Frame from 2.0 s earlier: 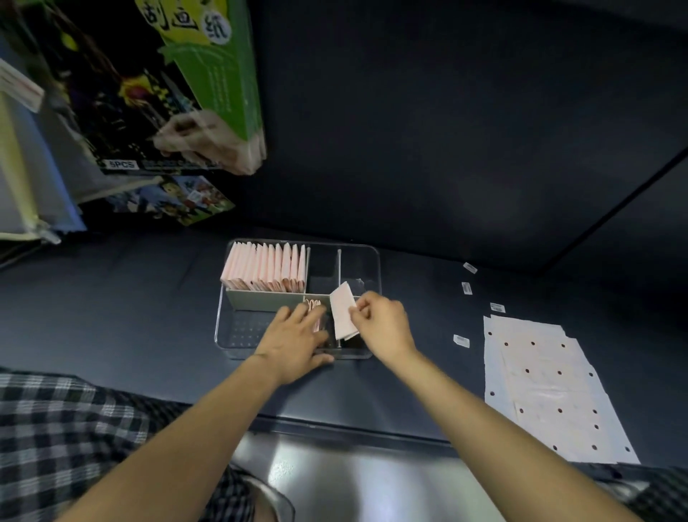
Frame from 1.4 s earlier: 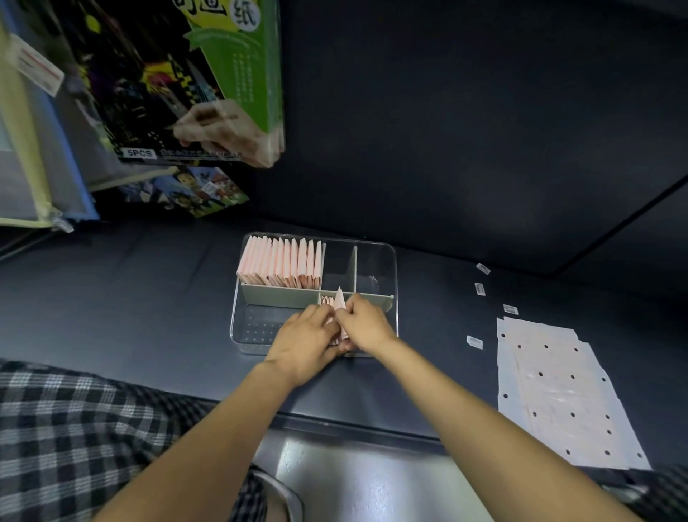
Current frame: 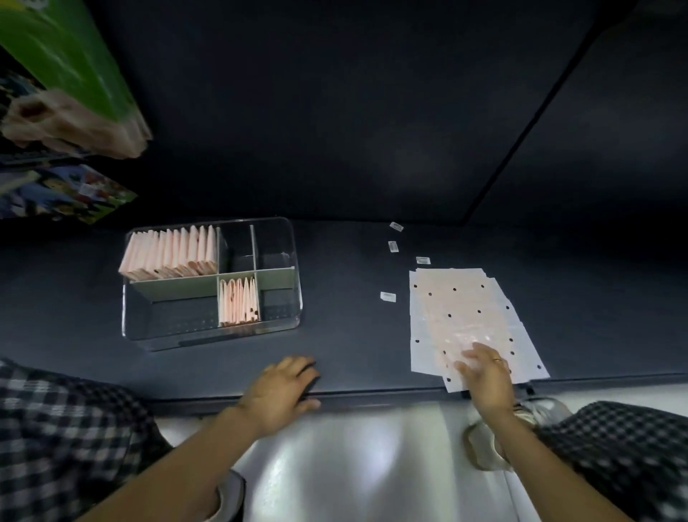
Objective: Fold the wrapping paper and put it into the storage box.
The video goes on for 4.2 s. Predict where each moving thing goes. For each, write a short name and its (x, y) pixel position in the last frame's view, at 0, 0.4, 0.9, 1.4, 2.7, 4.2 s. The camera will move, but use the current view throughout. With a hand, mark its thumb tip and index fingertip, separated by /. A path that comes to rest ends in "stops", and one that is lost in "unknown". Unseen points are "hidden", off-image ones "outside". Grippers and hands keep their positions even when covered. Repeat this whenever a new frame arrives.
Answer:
pink dotted wrapping paper: (466, 326) (460, 327) (401, 358) (381, 357) (372, 355) (369, 339)
left hand: (324, 396)/(324, 363) (331, 391)/(331, 360) (346, 374)/(352, 348) (332, 356)/(327, 359) (339, 415)/(357, 372) (339, 347)/(327, 317)
right hand: (459, 365)/(465, 355) (424, 345)/(426, 347) (342, 356)/(349, 363) (367, 385)/(367, 358) (408, 336)/(414, 329) (401, 337)/(399, 345)

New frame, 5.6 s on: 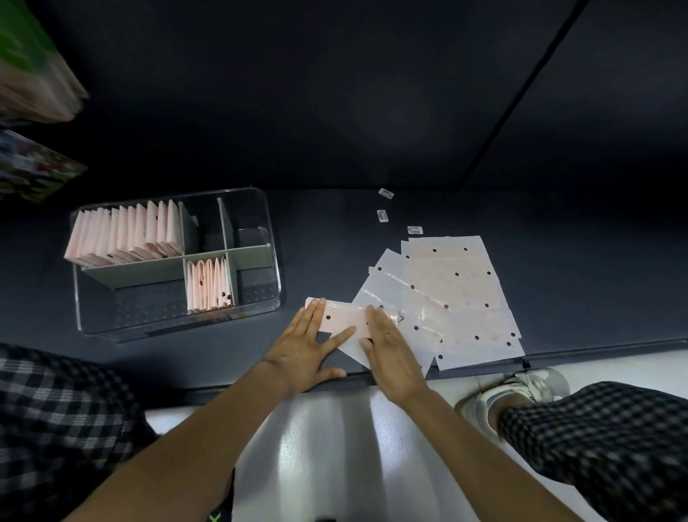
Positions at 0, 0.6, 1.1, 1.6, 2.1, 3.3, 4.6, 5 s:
pink dotted wrapping paper: (353, 320) (348, 317) (353, 327) (355, 320) (355, 321) (357, 321) (242, 277) (245, 277)
left hand: (345, 366)/(353, 320) (353, 358)/(350, 325) (339, 343)/(342, 337) (334, 329)/(329, 315) (367, 385)/(368, 332) (347, 322)/(350, 322) (229, 316)/(228, 290) (238, 315)/(238, 285)
right hand: (363, 335)/(369, 302) (385, 344)/(382, 342) (364, 352)/(366, 352) (363, 321)/(380, 336) (378, 288)/(376, 308) (361, 292)/(354, 291) (234, 264)/(240, 287) (237, 271)/(245, 293)

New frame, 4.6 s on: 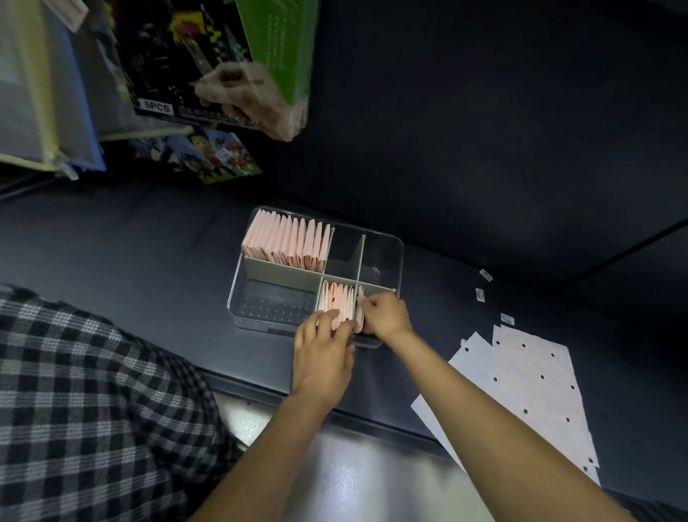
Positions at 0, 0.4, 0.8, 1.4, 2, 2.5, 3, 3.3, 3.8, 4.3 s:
pink dotted wrapping paper: (473, 393) (473, 393) (469, 404) (459, 395) (455, 410) (451, 407) (456, 406) (454, 404) (463, 394) (457, 391)
left hand: (349, 343)/(352, 318) (356, 344)/(362, 316) (361, 357)/(364, 329) (416, 442)/(435, 381) (444, 442)/(458, 402) (435, 465)/(456, 418) (427, 460)/(445, 413) (441, 423)/(440, 397) (445, 412)/(443, 377) (472, 432)/(479, 385)
right hand: (361, 296)/(363, 319) (365, 304)/(366, 326) (456, 431)/(464, 392) (470, 441)/(477, 465) (493, 407)/(492, 413) (499, 409)/(500, 398) (479, 473)/(472, 447) (469, 482)/(473, 458) (514, 429)/(513, 435) (512, 412)/(504, 411)

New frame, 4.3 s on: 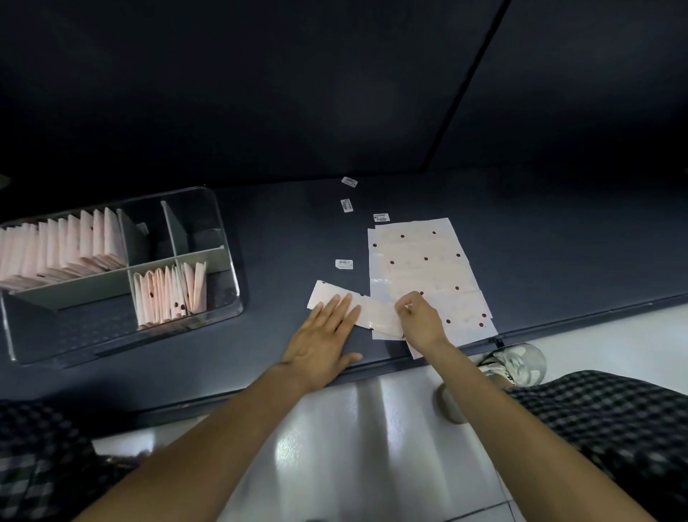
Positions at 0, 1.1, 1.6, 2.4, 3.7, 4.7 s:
pink dotted wrapping paper: (357, 310) (357, 310) (342, 312) (338, 336) (336, 337) (237, 290)
left hand: (362, 347)/(357, 299) (362, 361)/(371, 318) (341, 351)/(343, 325) (326, 341)/(318, 343) (336, 348)/(324, 329) (208, 307)/(204, 292)
right hand: (404, 306)/(397, 310) (406, 353)/(395, 328) (358, 352)/(361, 350) (350, 334)/(354, 350) (344, 301)/(332, 294) (258, 283)/(261, 293)

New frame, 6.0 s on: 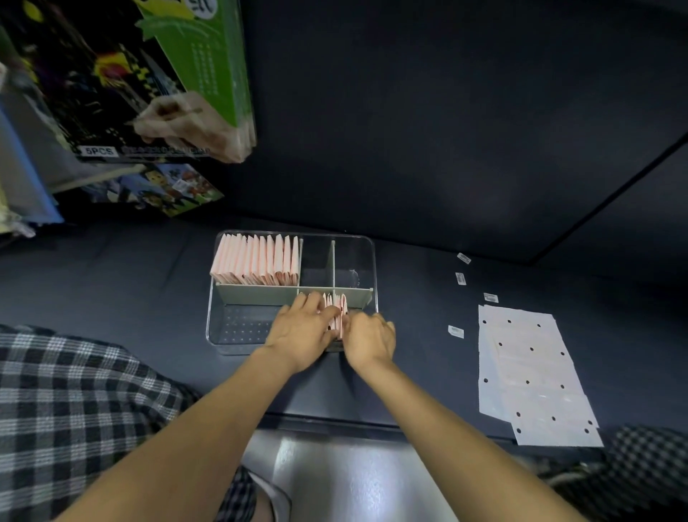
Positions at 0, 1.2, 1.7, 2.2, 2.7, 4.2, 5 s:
pink dotted wrapping paper: (535, 372) (534, 373) (528, 374) (493, 382) (452, 379) (442, 374) (439, 375)
left hand: (337, 327)/(338, 305) (411, 415)/(415, 396) (411, 429)/(416, 396) (442, 420)/(452, 378) (420, 381)/(418, 387) (427, 445)/(439, 395) (404, 421)/(407, 381)
right hand: (353, 316)/(351, 322) (517, 416)/(518, 414) (521, 401)/(518, 396) (475, 393)/(478, 399) (494, 382)/(485, 386) (442, 425)/(439, 400) (477, 424)/(488, 410)

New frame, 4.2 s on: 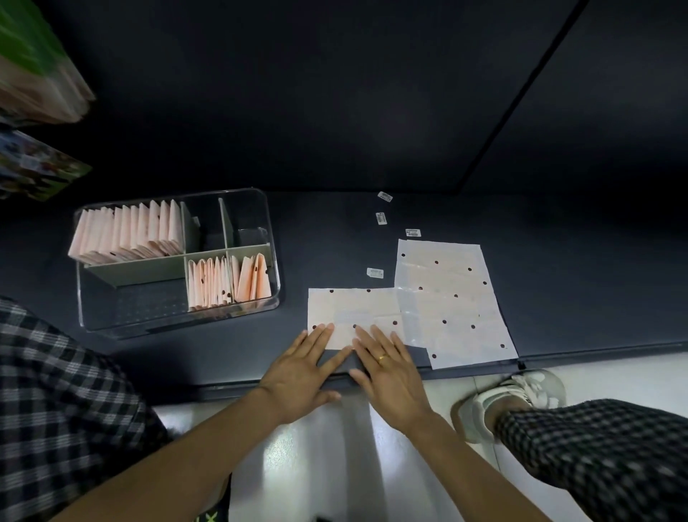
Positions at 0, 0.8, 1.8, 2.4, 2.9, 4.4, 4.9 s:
pink dotted wrapping paper: (359, 317) (359, 319) (356, 301) (355, 301) (356, 302) (357, 309) (358, 307)
left hand: (343, 389)/(351, 339) (319, 370)/(321, 331) (358, 335)/(348, 292) (353, 346)/(351, 302) (355, 344)/(353, 301) (341, 317)/(332, 316) (377, 360)/(360, 311)
right hand: (354, 367)/(357, 343) (396, 359)/(405, 344) (396, 289)/(401, 306) (342, 324)/(339, 292) (386, 317)/(382, 292) (364, 309)/(377, 320) (364, 301)/(371, 322)

